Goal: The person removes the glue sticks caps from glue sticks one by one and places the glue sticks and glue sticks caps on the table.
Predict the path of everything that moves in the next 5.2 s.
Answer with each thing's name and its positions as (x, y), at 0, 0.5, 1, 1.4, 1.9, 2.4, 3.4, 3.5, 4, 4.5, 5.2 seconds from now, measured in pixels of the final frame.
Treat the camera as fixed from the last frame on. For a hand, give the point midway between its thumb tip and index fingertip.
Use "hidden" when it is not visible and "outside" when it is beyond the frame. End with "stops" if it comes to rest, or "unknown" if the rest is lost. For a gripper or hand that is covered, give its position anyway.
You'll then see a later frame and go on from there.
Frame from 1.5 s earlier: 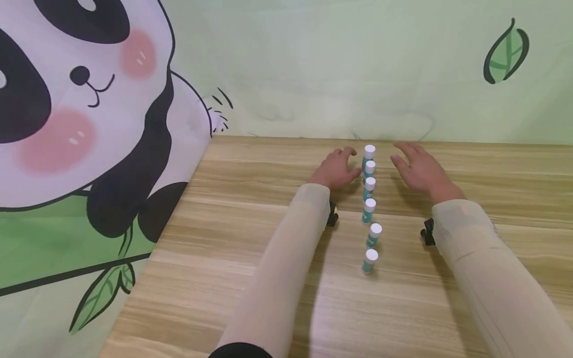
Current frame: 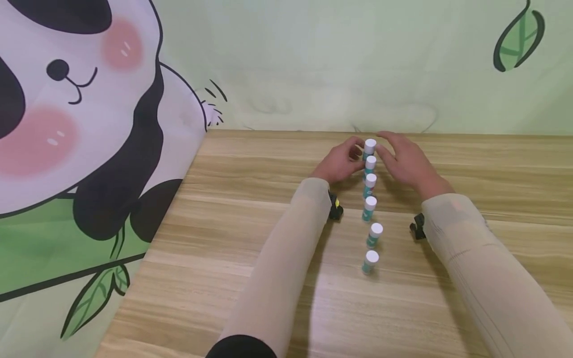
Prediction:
teal glue stick: (367, 155) (367, 154) (365, 154) (365, 148) (365, 142) (362, 142) (361, 140) (361, 139) (361, 141) stops
white glue stick cap: (370, 144) (369, 143) (368, 143) (369, 136) (371, 130) (371, 129) (375, 129) (375, 130) (375, 132) stops
left hand: (359, 157) (358, 157) (357, 155) (358, 149) (359, 145) (357, 143) (356, 143) (355, 144) (356, 146) stops
right hand: (366, 143) (360, 142) (357, 143) (357, 139) (357, 134) (358, 132) (365, 131) (364, 132) (365, 133) stops

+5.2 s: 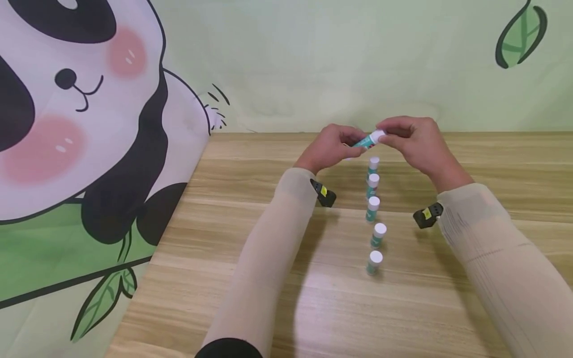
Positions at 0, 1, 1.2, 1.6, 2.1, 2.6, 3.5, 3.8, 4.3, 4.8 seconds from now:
teal glue stick: (364, 144) (354, 144) (354, 142) (348, 140) (341, 146) (339, 150) (338, 155) stops
white glue stick cap: (378, 135) (388, 130) (388, 130) (392, 132) (398, 144) (399, 152) (400, 163) (400, 164) stops
left hand: (358, 149) (349, 148) (347, 147) (342, 146) (335, 149) (334, 150) (334, 155) stops
right hand: (367, 137) (375, 132) (376, 133) (380, 134) (387, 146) (387, 153) (388, 163) (387, 164) (388, 166) (389, 168)

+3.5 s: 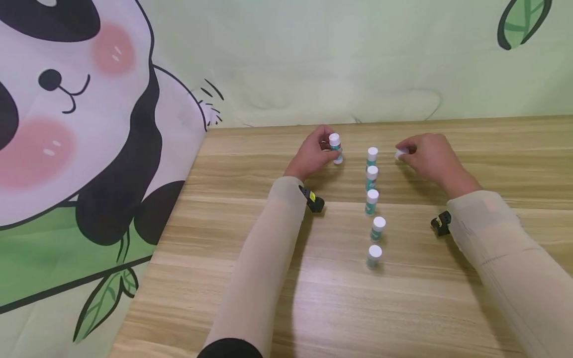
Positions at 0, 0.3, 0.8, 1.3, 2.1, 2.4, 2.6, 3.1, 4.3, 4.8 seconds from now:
left hand: (331, 148) (332, 148) (334, 149) (334, 150) (334, 152) (334, 152) (334, 151) (336, 148) (342, 145) (345, 145)

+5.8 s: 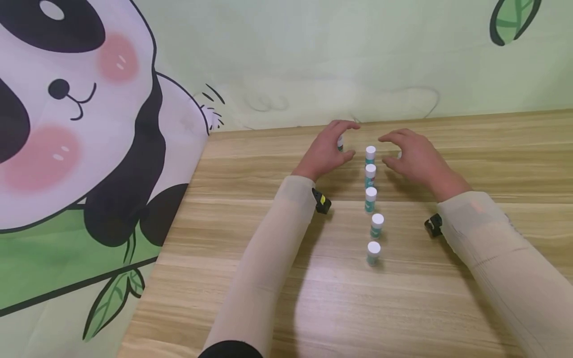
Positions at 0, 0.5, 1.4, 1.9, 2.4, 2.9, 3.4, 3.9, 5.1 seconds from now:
left hand: (348, 143) (355, 141) (361, 144) (362, 150) (360, 157) stops

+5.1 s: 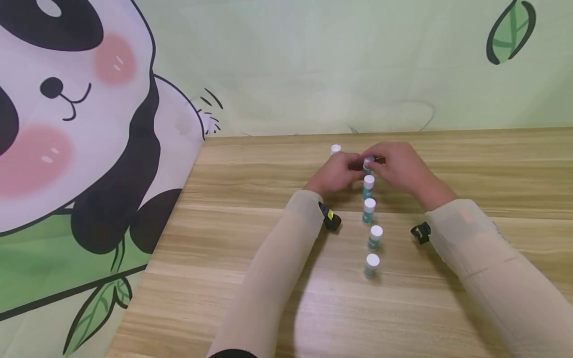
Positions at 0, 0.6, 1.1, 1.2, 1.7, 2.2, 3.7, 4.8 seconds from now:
teal glue stick: (368, 171) (366, 169) (366, 165) (367, 164) (364, 161) (364, 162) (356, 163) (349, 163)
white glue stick cap: (368, 162) (367, 160) (368, 156) (369, 155) (370, 152) (372, 154) (379, 152) (387, 160)
left hand: (360, 169) (361, 167) (362, 166) (361, 165) (361, 163) (360, 164) (352, 164) (345, 165)
right hand: (356, 163) (355, 161) (355, 159) (355, 158) (355, 155) (358, 155) (365, 152) (373, 162)

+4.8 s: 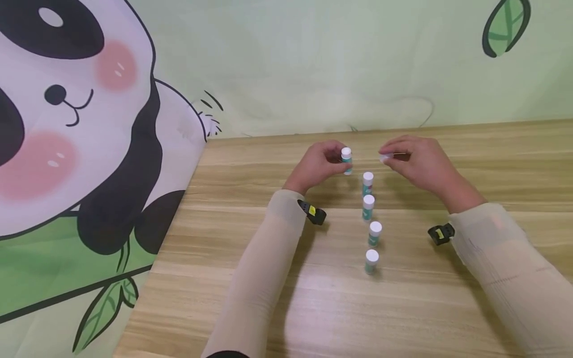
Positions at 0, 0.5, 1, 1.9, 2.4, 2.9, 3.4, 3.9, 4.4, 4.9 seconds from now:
teal glue stick: (347, 161) (344, 164) (341, 167) (336, 170) stops
white glue stick cap: (385, 157) (390, 162) (395, 167) (402, 178) stops
left hand: (344, 163) (339, 166) (337, 167) stops
right hand: (372, 159) (379, 164) (382, 168) (387, 178) (389, 182) (389, 181) (389, 181) (388, 180) (387, 180) (383, 179)

